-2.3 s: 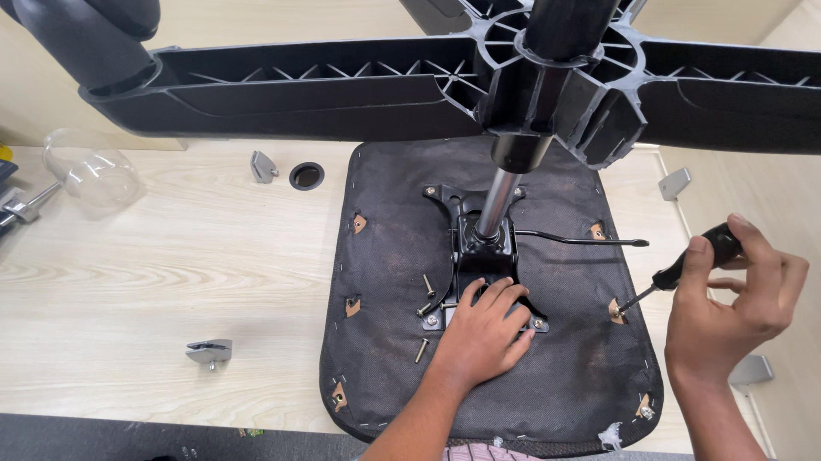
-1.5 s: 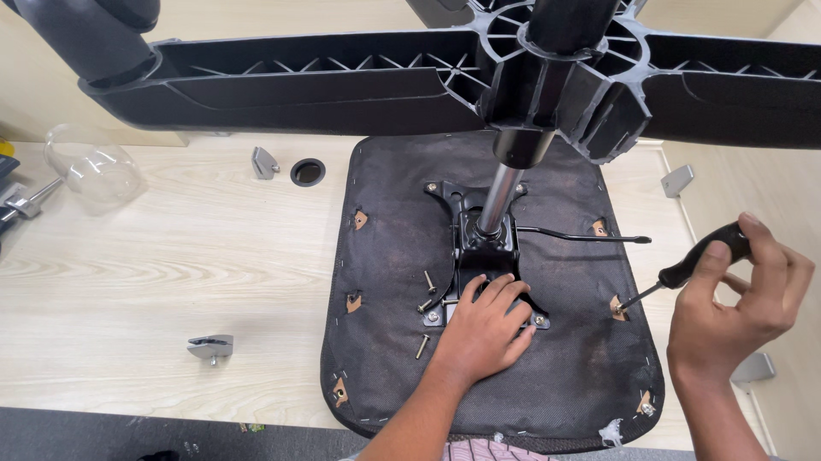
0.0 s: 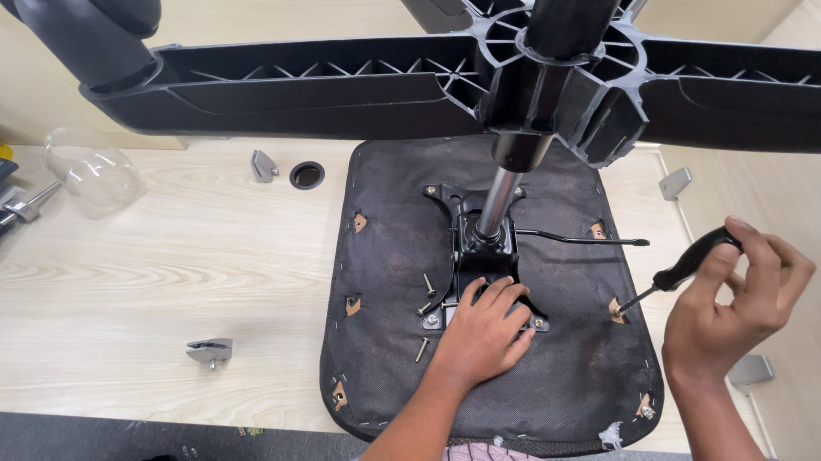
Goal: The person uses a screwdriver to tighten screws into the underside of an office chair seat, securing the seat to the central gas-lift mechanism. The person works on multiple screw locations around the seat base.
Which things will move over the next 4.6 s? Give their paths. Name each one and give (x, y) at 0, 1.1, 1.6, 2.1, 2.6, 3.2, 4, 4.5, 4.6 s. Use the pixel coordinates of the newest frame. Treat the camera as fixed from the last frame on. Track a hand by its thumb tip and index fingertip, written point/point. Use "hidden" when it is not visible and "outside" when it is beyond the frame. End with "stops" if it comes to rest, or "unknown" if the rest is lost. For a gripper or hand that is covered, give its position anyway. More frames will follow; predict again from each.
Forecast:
right hand: (731, 249)/(724, 231) (739, 256)/(719, 226) (722, 250)/(715, 228) (720, 248)/(718, 216) (720, 244)/(723, 222) (715, 245)/(707, 220) (733, 241)/(723, 211) (728, 241)/(716, 213) (719, 242)/(718, 217)

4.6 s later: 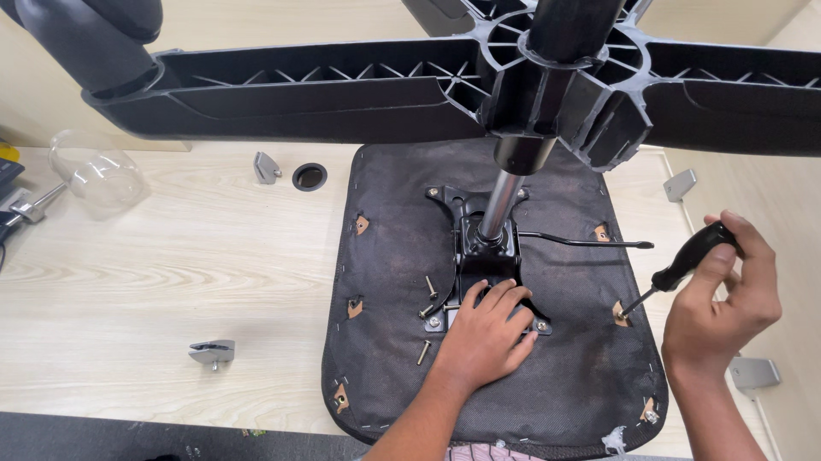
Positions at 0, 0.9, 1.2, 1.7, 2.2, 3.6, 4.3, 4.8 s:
black-handled screwdriver: (685, 261) (684, 262) (678, 265) (684, 267) (687, 263) (690, 261) (701, 271) (701, 268)
right hand: (725, 247)/(725, 222) (724, 260)/(711, 234) (703, 243)/(711, 232) (711, 240)/(720, 232) (727, 245)/(723, 227) (720, 245)/(733, 227) (750, 259)/(753, 221) (745, 252)/(752, 236)

